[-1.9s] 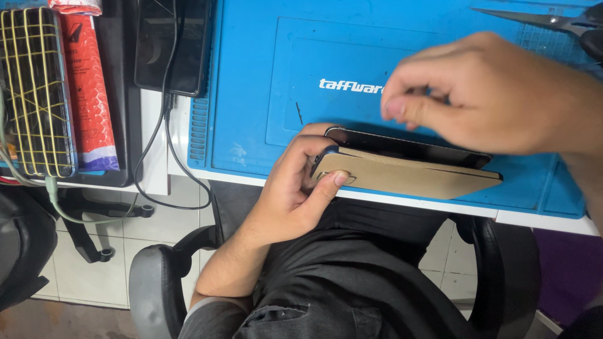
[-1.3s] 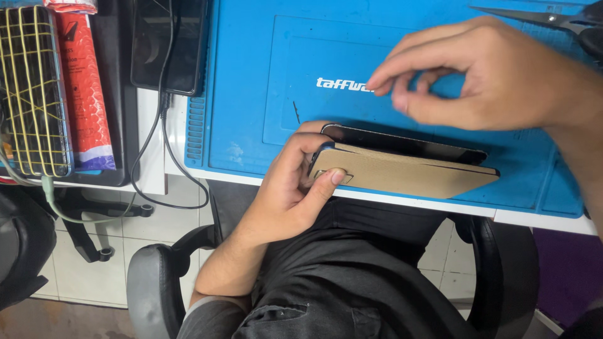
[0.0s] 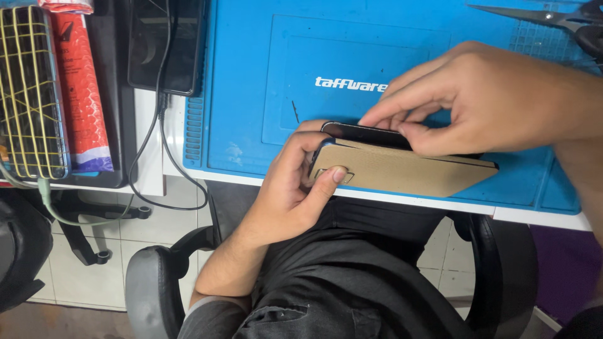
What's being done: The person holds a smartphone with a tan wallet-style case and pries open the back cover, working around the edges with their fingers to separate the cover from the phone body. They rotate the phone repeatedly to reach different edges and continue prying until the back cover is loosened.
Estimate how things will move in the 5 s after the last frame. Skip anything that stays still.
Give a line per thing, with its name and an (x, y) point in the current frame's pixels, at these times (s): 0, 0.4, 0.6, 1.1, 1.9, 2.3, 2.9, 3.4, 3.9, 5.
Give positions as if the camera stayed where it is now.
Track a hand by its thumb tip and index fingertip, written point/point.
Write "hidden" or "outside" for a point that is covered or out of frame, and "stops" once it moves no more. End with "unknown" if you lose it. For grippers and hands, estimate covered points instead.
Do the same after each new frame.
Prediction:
right hand: (397, 135)/(372, 124) (402, 133)/(383, 125) (400, 135)/(379, 120) (429, 76)/(412, 59) (391, 140)/(382, 127) (400, 142)/(383, 131) (411, 146)/(387, 136) (442, 112)/(411, 100) (407, 119)/(392, 109) (425, 143)/(400, 112)

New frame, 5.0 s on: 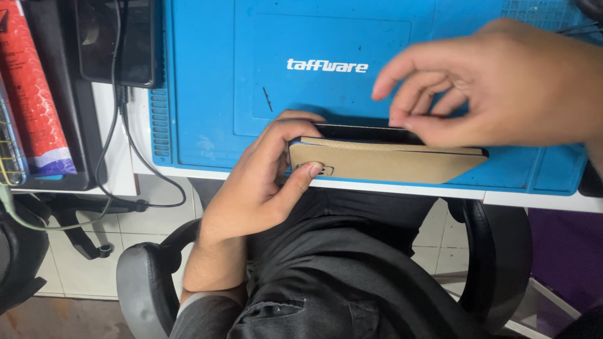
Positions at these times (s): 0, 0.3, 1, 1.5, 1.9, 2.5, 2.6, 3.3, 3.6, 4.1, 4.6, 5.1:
smartphone with tan back cover: (386, 156) (386, 156) (384, 156) (383, 157) (386, 159) (388, 168) (388, 169) (389, 176) (393, 168) (391, 162) stops
left hand: (315, 168)/(316, 135) (317, 168)/(317, 135) (314, 169)/(317, 135) (313, 168)/(315, 138) (317, 170)/(321, 141) (318, 183)/(320, 166) (317, 184)/(320, 167) (320, 190)/(321, 177) (333, 185)/(331, 165) (327, 172)/(328, 158) stops
right hand: (409, 126)/(383, 93) (409, 129)/(385, 98) (415, 127)/(402, 99) (446, 71)/(432, 58) (386, 140)/(377, 125) (385, 117)/(376, 105) (374, 149)/(371, 133) (395, 117)/(379, 105) (392, 136)/(379, 129) (429, 75)/(421, 78) (401, 133)/(394, 125) (419, 136)/(392, 127)

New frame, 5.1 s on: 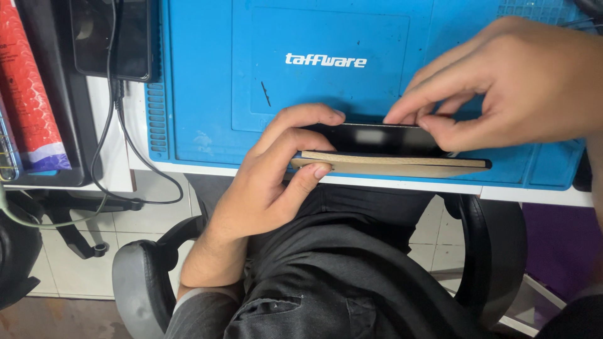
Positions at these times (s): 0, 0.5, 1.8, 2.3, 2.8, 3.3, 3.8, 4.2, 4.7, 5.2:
right hand: (417, 131)/(390, 123) (416, 128)/(397, 112) (436, 121)/(400, 97) (436, 127)/(414, 89) (446, 124)/(424, 96) (442, 125)/(427, 96) (450, 127)/(435, 99) (455, 127)/(438, 106) (496, 65)/(468, 62) (425, 117)/(417, 108)

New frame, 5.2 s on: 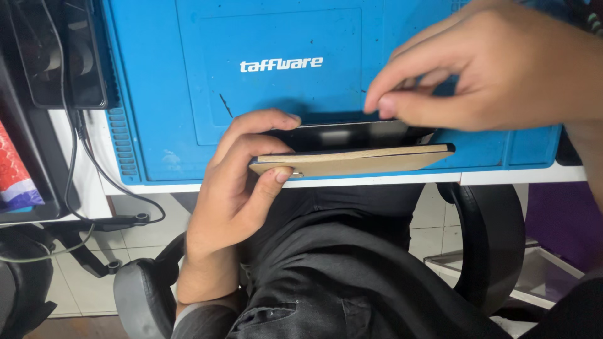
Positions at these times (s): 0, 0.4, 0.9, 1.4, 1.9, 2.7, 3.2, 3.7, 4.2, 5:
right hand: (390, 110)/(382, 101) (381, 123)/(377, 111) (405, 114)/(390, 92) (394, 119)/(381, 78) (407, 116)/(400, 82) (425, 115)/(416, 90) (427, 106)/(419, 88) (435, 117)/(423, 89) (444, 119)/(432, 90) (439, 120)/(433, 90)

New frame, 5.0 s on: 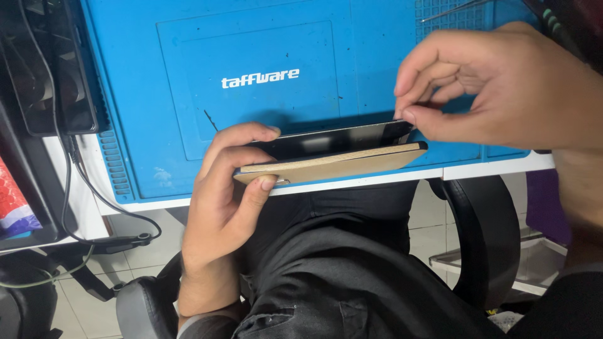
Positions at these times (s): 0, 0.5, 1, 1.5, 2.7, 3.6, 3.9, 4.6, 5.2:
smartphone with tan back cover: (330, 156) (330, 155) (330, 156) (331, 156) (330, 156) (383, 155) (361, 158) (355, 179) (330, 161)
left hand: (275, 176)/(269, 164) (274, 176)/(270, 162) (275, 175)/(269, 163) (275, 176)/(269, 162) (274, 175)/(270, 163) (269, 156)/(275, 135) (279, 148)/(281, 109) (356, 188)/(308, 146) (334, 173)/(297, 141)
right hand: (414, 119)/(406, 91) (422, 122)/(426, 87) (417, 119)/(421, 79) (426, 122)/(438, 87) (420, 115)/(431, 114) (456, 262)/(435, 85) (414, 243)/(342, 126) (426, 120)/(392, 106) (407, 123)/(389, 107)

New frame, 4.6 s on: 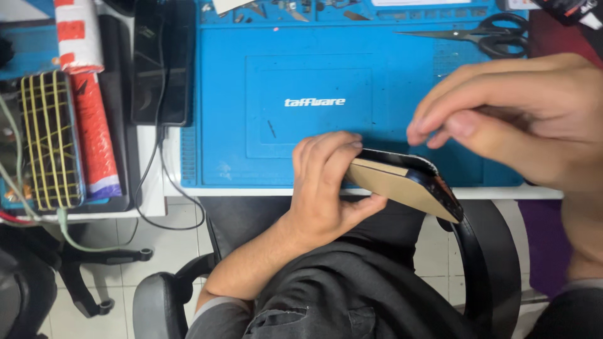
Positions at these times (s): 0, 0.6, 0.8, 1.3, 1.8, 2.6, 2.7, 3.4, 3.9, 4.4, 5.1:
smartphone with tan back cover: (386, 181) (369, 163) (362, 161) (362, 156) (361, 156) (358, 156) (355, 154) (358, 156) (355, 160) (360, 153) (352, 152)
left hand: (383, 194)/(356, 148) (364, 182)/(346, 145) (358, 176)/(343, 142) (357, 171)/(338, 142) (353, 171)/(331, 142) (351, 169)/(324, 137) (350, 169)/(320, 135) (357, 169)/(326, 142) (359, 175)/(319, 143) (359, 175)/(322, 143) (357, 173)/(309, 141)
right hand: (449, 129)/(424, 120) (433, 135)/(420, 124) (423, 130)/(413, 121) (427, 130)/(412, 119) (419, 116)/(408, 111) (410, 110)/(399, 108) (410, 109)/(398, 109) (410, 130)/(403, 118) (429, 100)/(415, 101) (402, 117)/(400, 111) (409, 102)/(394, 98)

